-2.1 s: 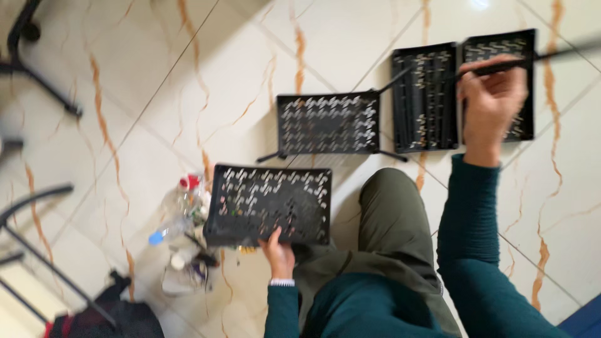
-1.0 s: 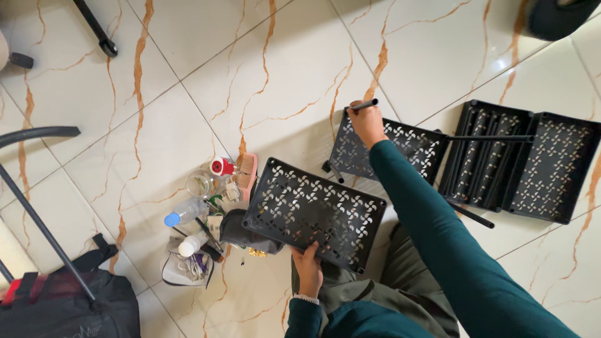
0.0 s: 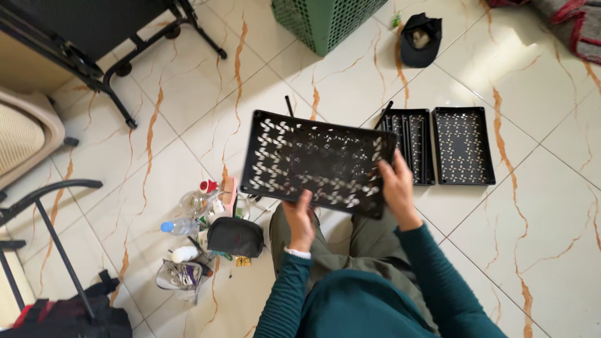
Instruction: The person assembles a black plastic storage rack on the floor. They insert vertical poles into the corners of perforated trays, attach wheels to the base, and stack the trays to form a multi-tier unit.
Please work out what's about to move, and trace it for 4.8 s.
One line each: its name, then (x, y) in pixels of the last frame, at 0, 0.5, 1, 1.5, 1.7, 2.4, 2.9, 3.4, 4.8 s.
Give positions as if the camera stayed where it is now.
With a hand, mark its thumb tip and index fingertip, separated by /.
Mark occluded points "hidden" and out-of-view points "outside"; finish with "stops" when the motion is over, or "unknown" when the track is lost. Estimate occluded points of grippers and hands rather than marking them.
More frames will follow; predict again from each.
black perforated tray: (319, 163) (341, 129) (337, 126) (339, 129) (336, 128) (336, 127) (332, 121) (335, 124) (336, 126)
left hand: (307, 193)/(289, 183) (284, 149)/(276, 139) (284, 145)/(275, 136) (285, 147)/(277, 138) (282, 148)/(275, 142) (309, 161)/(289, 166) (377, 157)/(376, 158) (374, 159)/(374, 160) (391, 92)/(390, 89)
right hand: (381, 160)/(383, 143) (401, 115)/(401, 106) (396, 116)/(395, 109) (394, 119)/(395, 112) (402, 129)/(396, 128) (396, 151)/(393, 147) (389, 168)/(387, 154) (381, 167)/(380, 160) (391, 120)/(391, 107)

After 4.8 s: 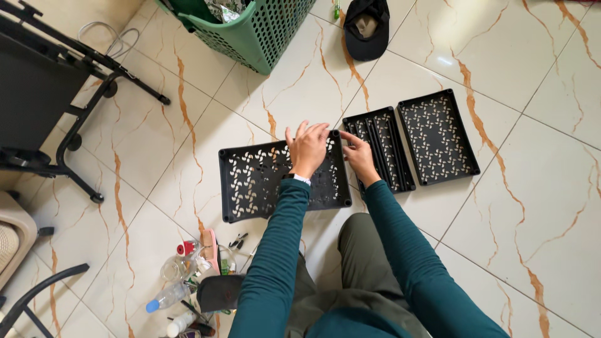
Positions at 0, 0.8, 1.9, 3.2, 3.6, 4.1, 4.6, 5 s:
left hand: (328, 129)/(328, 124) (336, 132)/(339, 134) (215, 224)/(214, 214) (231, 202)/(231, 191) (241, 168)/(240, 154) (239, 157)/(243, 152) (232, 157)/(237, 153) (243, 183)/(221, 169)
right hand: (343, 147)/(340, 133) (340, 142)/(338, 135) (260, 201)/(252, 192) (240, 210)/(238, 203) (236, 164)/(221, 154) (255, 159)/(240, 149) (335, 144)/(334, 123) (330, 175)/(346, 150)

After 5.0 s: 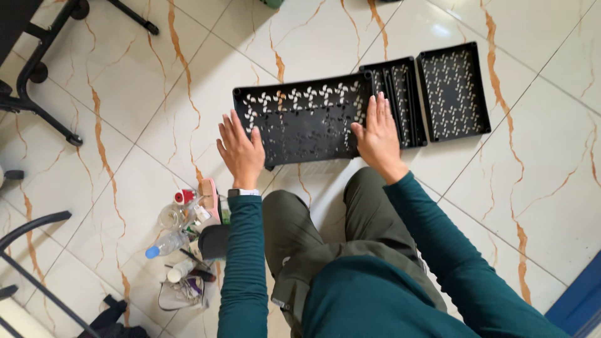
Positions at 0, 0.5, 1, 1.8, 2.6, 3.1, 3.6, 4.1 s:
black perforated tray: (305, 120) (302, 112) (319, 93) (323, 96) (314, 108) (322, 102) (357, 73) (358, 67)
black pole: hidden hidden (408, 84) (444, 85) (450, 88) (406, 108) (423, 115) (423, 115)
black pole: hidden hidden hidden hidden hidden hidden (417, 88) (448, 59)
left hand: (255, 129)/(230, 111) (259, 135)/(229, 121) (269, 137)/(239, 123) (274, 139)/(245, 124) (270, 134)/(238, 117) (286, 125)/(269, 103) (384, 127)/(387, 117) (392, 123)/(393, 118)
right hand: (354, 123)/(374, 97) (343, 114)/(359, 84) (404, 118)/(404, 113) (395, 130)/(399, 127) (384, 119)/(392, 113) (387, 124)/(389, 111) (405, 125)/(407, 122) (407, 97)/(414, 96)

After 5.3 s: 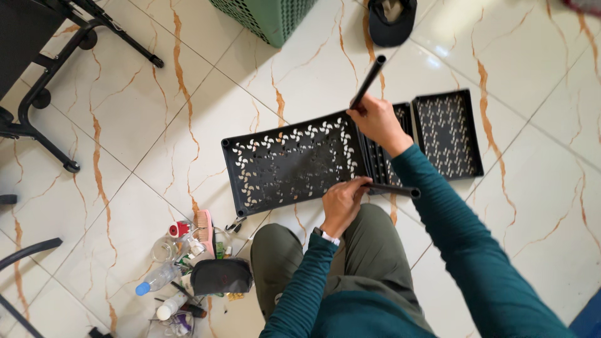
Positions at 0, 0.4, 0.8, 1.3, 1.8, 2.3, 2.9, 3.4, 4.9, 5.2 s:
black perforated tray: (295, 163) (313, 149) (340, 136) (318, 159) (263, 209) (262, 182) (289, 169) (298, 159) stops
black pole: hidden hidden (412, 138) (465, 78) (291, 319) (203, 207) (206, 238) (201, 243) stops
black pole: hidden hidden hidden hidden hidden hidden hidden hidden (377, 321) (221, 131)
left hand: (366, 185)/(369, 179) (372, 179)/(373, 175) (376, 179)/(380, 176) (367, 178)/(369, 173) (235, 213)/(227, 204) (243, 203)/(231, 193) (254, 204)/(242, 194) (326, 199)/(325, 195) (236, 225)/(242, 218) (226, 194)/(224, 181)
right hand: (349, 110)/(353, 102) (400, 114)/(399, 113) (394, 173)/(396, 171) (414, 130)/(416, 128) (259, 213)/(256, 207) (231, 201)/(233, 194) (236, 211)/(238, 204) (373, 183)/(372, 180) (347, 190)/(350, 183) (221, 143)/(224, 139)

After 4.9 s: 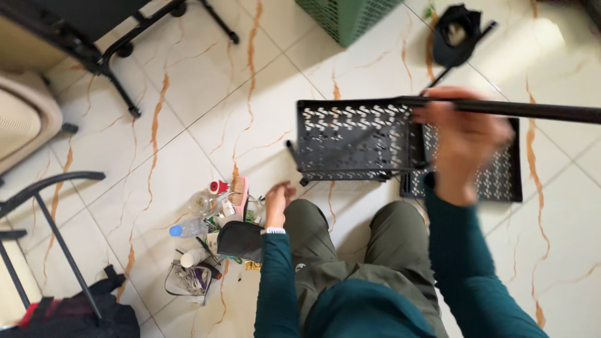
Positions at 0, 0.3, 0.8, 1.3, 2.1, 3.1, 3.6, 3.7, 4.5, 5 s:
black perforated tray: (357, 136) (357, 136) (364, 140) (352, 123) stops
black perforated tray: (496, 164) (496, 164) (496, 164) (496, 164) (490, 141) (545, 106) outside (401, 8) (397, 40) (395, 36)
black pole: (294, 156) (294, 156) (294, 156) (294, 156) (294, 156) (294, 156) (294, 156) (294, 156) (270, 139) (273, 141)
black pole: (502, 109) (345, 53) (295, 79) (287, 60) stops
left hand: (284, 187)/(289, 182) (290, 149)/(288, 141) (304, 144)/(299, 133) (266, 158)/(273, 155) (421, 179)/(428, 183) (430, 178)/(436, 179) (289, 120)/(306, 102) (244, 118)/(242, 89) (277, 121)/(256, 95) (278, 125)/(263, 98)
right hand: (442, 103)/(446, 96) (311, 90)/(313, 90) (298, 103)/(303, 99) (325, 110)/(324, 107) (475, 173)/(477, 170) (588, 159)/(589, 143) outside/(600, 74) (549, 103)/(533, 94) (502, 113)/(484, 109) (497, 109)/(483, 104)

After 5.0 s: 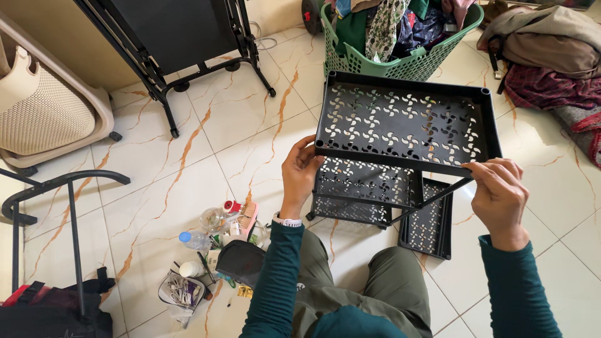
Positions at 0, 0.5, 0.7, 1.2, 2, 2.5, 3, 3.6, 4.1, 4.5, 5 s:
black perforated tray: (408, 125) (406, 124) (404, 126) (399, 130) (406, 132) (402, 120) (464, 98) (479, 105) (498, 83) (439, 88) (433, 92)
black pole: (443, 192) (443, 192) (443, 192) (443, 192) (443, 192) (443, 192) (443, 192) (425, 171) (420, 163) (419, 173) hidden
black pole: (451, 130) (451, 130) (451, 130) (451, 130) (451, 130) (451, 130) (451, 130) (451, 130) (451, 130) (433, 105) (431, 104)
black pole: (330, 122) (330, 122) (330, 122) (330, 122) (346, 109) (328, 119) hidden hidden hidden hidden hidden
left hand: (323, 157)/(316, 137) (317, 162)/(312, 138) (310, 150)/(312, 128) (300, 116)/(308, 110) (349, 105)/(351, 93) (312, 95)/(315, 81) (472, 130)/(484, 120) (449, 157)/(470, 148) (460, 137)/(470, 123) (445, 74)/(444, 71) (425, 87)/(429, 84)
right hand: (480, 173)/(470, 166) (480, 170)/(469, 165) (478, 170)/(466, 165) (443, 118)/(441, 103) (349, 89)/(340, 80) (377, 84)/(367, 61) (523, 160)/(526, 146) (426, 173)/(429, 163) (432, 163)/(438, 150) (430, 114)/(434, 102) (422, 108)/(425, 100)

